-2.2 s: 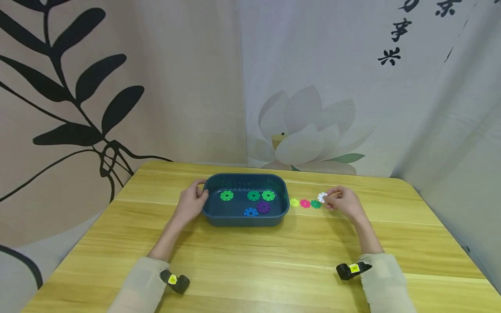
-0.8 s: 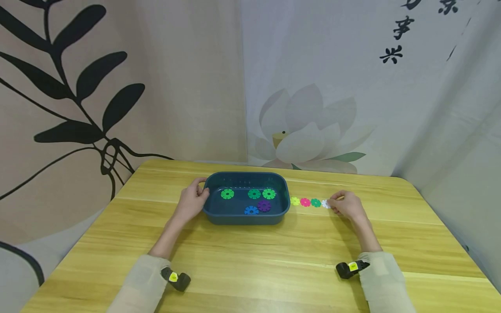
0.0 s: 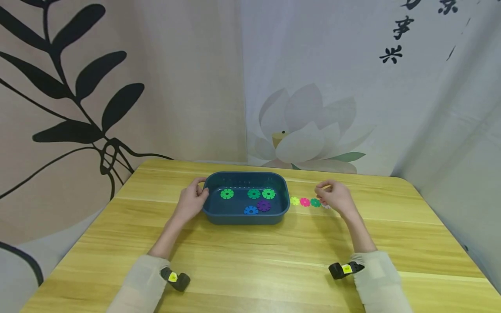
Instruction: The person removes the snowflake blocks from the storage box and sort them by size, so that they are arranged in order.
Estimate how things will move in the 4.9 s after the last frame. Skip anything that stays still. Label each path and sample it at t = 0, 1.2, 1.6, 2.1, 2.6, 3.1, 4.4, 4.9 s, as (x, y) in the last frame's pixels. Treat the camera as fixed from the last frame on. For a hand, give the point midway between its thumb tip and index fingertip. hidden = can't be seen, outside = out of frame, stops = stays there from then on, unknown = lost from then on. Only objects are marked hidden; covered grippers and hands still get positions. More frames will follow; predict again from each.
blue snowflake block: (251, 210) (251, 210) (251, 210) (250, 210) (249, 209) hidden (272, 184) (293, 185)
right hand: (312, 189) (251, 194) (242, 201) (240, 203) (241, 207) (240, 208) (269, 182) (291, 182)

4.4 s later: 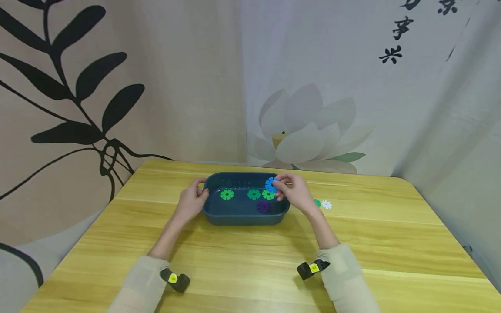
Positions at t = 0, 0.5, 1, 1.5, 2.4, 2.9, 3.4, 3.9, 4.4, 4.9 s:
blue snowflake block: (272, 184) (293, 185) (317, 187) (337, 194) (342, 205) stops
right hand: (269, 182) (291, 182) (315, 184) (335, 191) (340, 204) (340, 204) (331, 197) (313, 191) (290, 188) (266, 190)

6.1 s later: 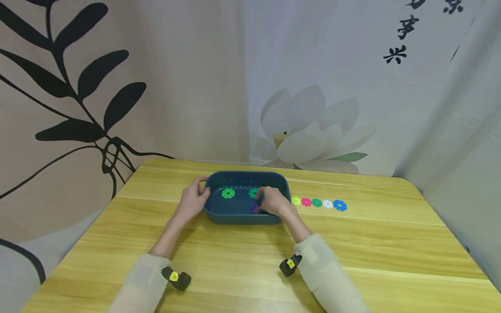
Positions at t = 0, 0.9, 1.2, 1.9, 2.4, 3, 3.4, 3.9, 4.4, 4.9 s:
purple snowflake block: (258, 209) (264, 184) (275, 181) (303, 183) (331, 191) (356, 205) stops
right hand: (252, 205) (258, 186) (269, 182) (298, 184) (325, 191) (351, 202) (351, 205) (351, 204) (346, 195) (321, 184)

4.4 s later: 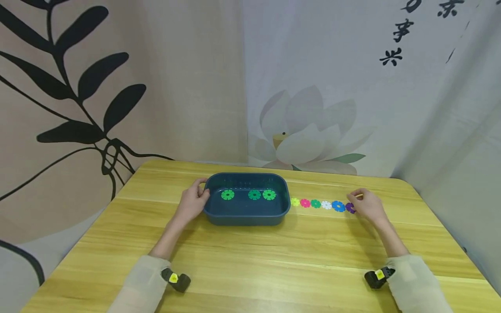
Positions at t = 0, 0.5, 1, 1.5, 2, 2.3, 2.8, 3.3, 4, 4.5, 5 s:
light green snowflake block: (269, 195) (269, 195) (269, 195) (269, 195) (267, 195) (265, 195) (262, 201) (260, 195) (276, 182) (293, 181) (316, 186)
right hand: (345, 196) (319, 184) (289, 179) (264, 184) (257, 185) (256, 191) (254, 201) (253, 197) (271, 184) (288, 184) (312, 189)

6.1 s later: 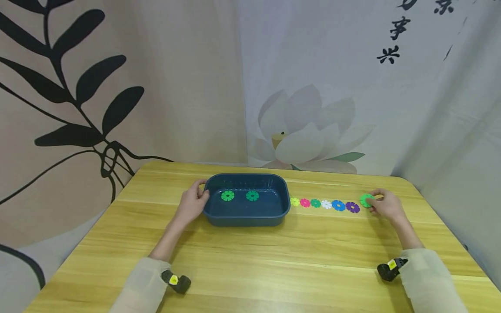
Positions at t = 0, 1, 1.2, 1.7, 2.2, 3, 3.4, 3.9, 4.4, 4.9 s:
right hand: (363, 198) (365, 207) (366, 205) (356, 197) (328, 192) (275, 184) (255, 188) (247, 195) (246, 201) (246, 199)

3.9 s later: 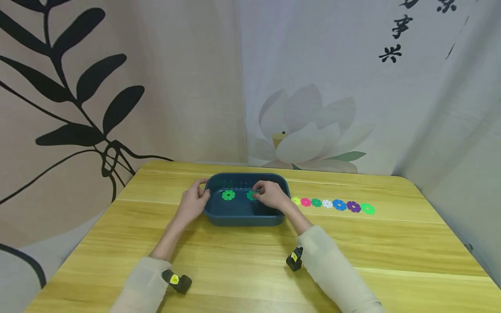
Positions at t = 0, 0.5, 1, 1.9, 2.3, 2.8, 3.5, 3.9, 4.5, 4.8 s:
large teal snowflake block: (253, 196) (253, 201) (253, 201) (280, 180) (300, 183) (334, 190) (373, 199) (384, 205) (382, 209) (382, 209)
right hand: (248, 194) (247, 201) (247, 198) (275, 178) (296, 182) (329, 187) (368, 194) (379, 202) stops

